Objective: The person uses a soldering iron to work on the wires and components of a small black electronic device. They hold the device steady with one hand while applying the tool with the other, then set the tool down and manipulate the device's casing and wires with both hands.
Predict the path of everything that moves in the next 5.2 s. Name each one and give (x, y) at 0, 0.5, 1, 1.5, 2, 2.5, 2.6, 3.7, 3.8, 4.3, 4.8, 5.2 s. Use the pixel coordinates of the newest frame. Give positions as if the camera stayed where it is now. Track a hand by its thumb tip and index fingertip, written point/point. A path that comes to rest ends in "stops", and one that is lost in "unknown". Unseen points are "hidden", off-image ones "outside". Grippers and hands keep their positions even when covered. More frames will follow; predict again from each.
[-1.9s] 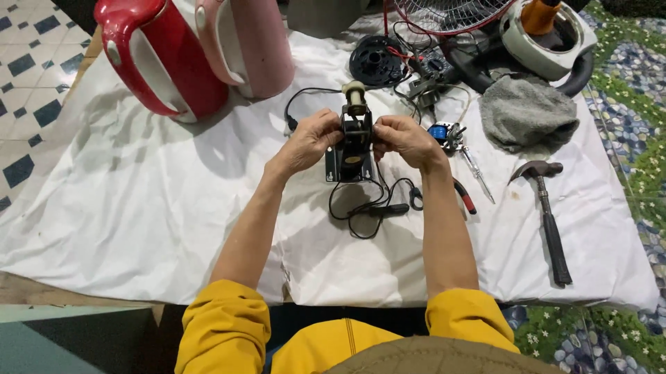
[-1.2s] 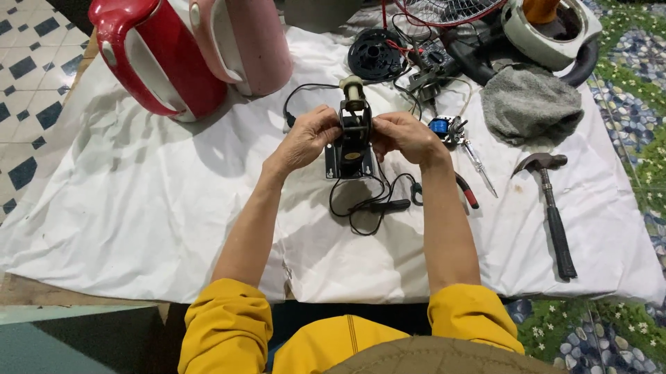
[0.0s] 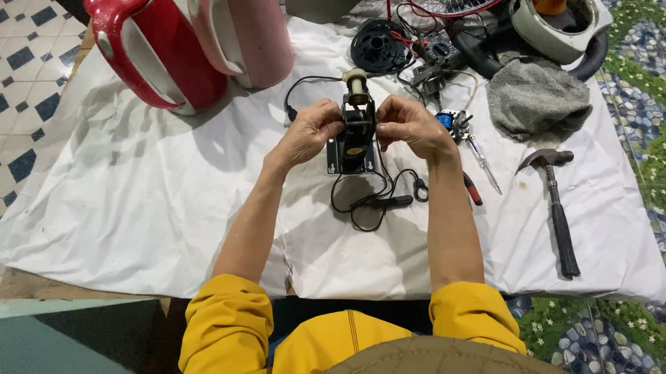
left hand: (346, 121)/(337, 129) (345, 122)/(337, 129) (344, 121)/(337, 128) (344, 121)/(337, 128) (345, 122)/(337, 128) (344, 122)/(338, 128) (344, 122)/(337, 128) (342, 133)/(341, 120) (342, 134)/(341, 120) (343, 135)/(340, 124) (340, 135)/(339, 124) (336, 138)/(330, 132)
right hand: (374, 128)/(378, 118) (377, 120)/(379, 124) (378, 113)/(380, 129) (380, 108)/(380, 130) (381, 108)/(379, 124) (375, 126)/(377, 117) (375, 127)/(377, 115) (381, 121)/(382, 122) (379, 124)/(381, 123) (372, 125)/(377, 128) (374, 128)/(378, 128) (375, 132)/(379, 134)

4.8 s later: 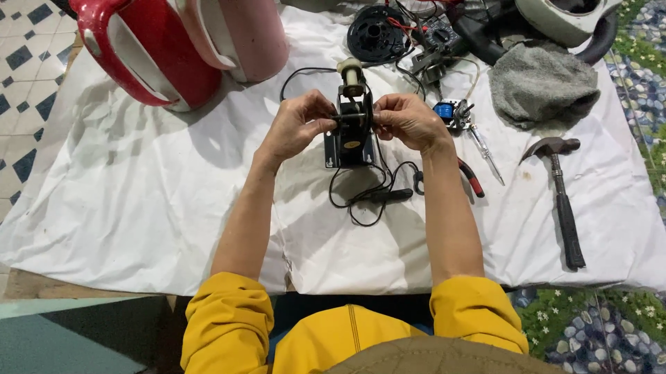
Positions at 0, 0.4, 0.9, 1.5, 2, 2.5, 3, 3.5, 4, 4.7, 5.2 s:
steel bolt: (348, 116) (347, 117) (331, 122) (327, 139) (343, 185) (340, 179) stops
black soldering iron: (391, 195) (391, 195) (391, 195) (391, 195) (373, 190) (397, 156) stops
black cable with hook: (359, 195) (359, 195) (359, 195) (359, 195) (359, 195) (359, 195) (354, 195) (343, 187) (341, 190) (359, 214) (357, 225)
left hand: (336, 124)/(334, 112) (332, 127)/(326, 121) (312, 130)/(315, 122) (319, 150)/(315, 142) (340, 194)/(341, 186) (349, 190)/(343, 182) (352, 206)/(346, 202) (342, 199)/(341, 198) (331, 203)/(337, 200) (348, 220)/(352, 219) (325, 222)/(326, 220)
right hand: (371, 115)/(377, 115) (372, 119)/(377, 121) (372, 128)/(374, 128) (381, 168)/(376, 164) (382, 207)/(386, 188) (404, 167)/(409, 154) (379, 198)/(380, 194) (411, 191)/(418, 192) (478, 156)/(480, 158) (376, 212)/(381, 208) (396, 207)/(400, 208)

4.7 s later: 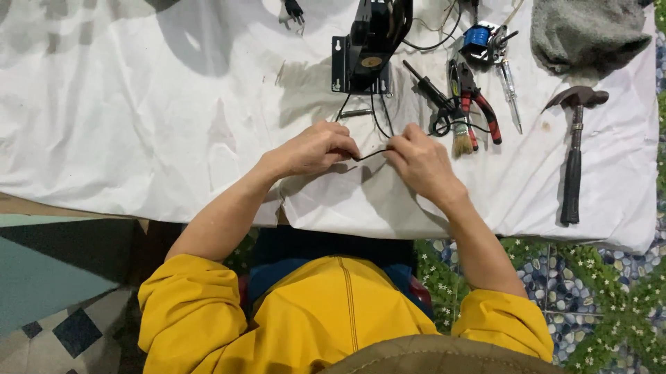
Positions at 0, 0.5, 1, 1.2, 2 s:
black cable with hook: (368, 156) (363, 168) (365, 170) (353, 152) (354, 155)
left hand: (351, 158)/(356, 158) (321, 154)/(323, 152) (326, 153)/(324, 152) (306, 139)/(308, 136) (360, 160)/(354, 157)
right hand: (384, 151)/(390, 147) (408, 148)/(411, 150) (419, 110)/(424, 111) (421, 150)/(424, 152) (440, 114)/(442, 113)

